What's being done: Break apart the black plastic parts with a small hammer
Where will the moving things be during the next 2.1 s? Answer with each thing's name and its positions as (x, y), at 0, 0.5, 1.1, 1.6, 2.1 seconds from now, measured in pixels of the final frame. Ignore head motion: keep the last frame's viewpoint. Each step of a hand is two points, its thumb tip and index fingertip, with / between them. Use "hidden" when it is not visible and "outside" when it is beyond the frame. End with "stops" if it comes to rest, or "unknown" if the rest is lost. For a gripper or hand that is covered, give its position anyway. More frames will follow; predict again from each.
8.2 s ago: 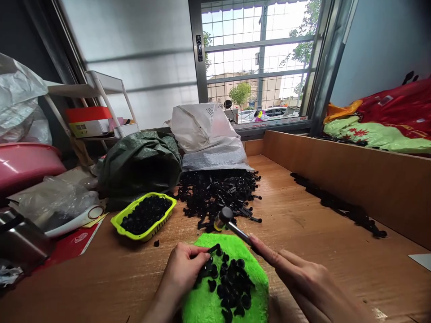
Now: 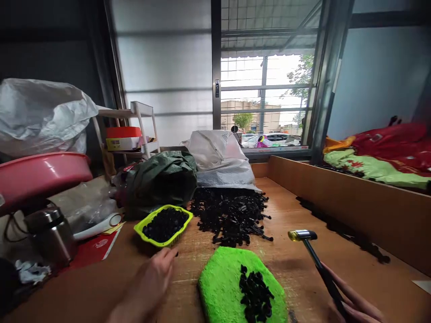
small bunch of black plastic pieces: (256, 295) (256, 295) (256, 295) (238, 287) (234, 283)
left hand: (163, 265)/(174, 261) (219, 274)/(225, 279) (243, 303)/(243, 267) (253, 322)/(250, 269) (221, 262)/(221, 259)

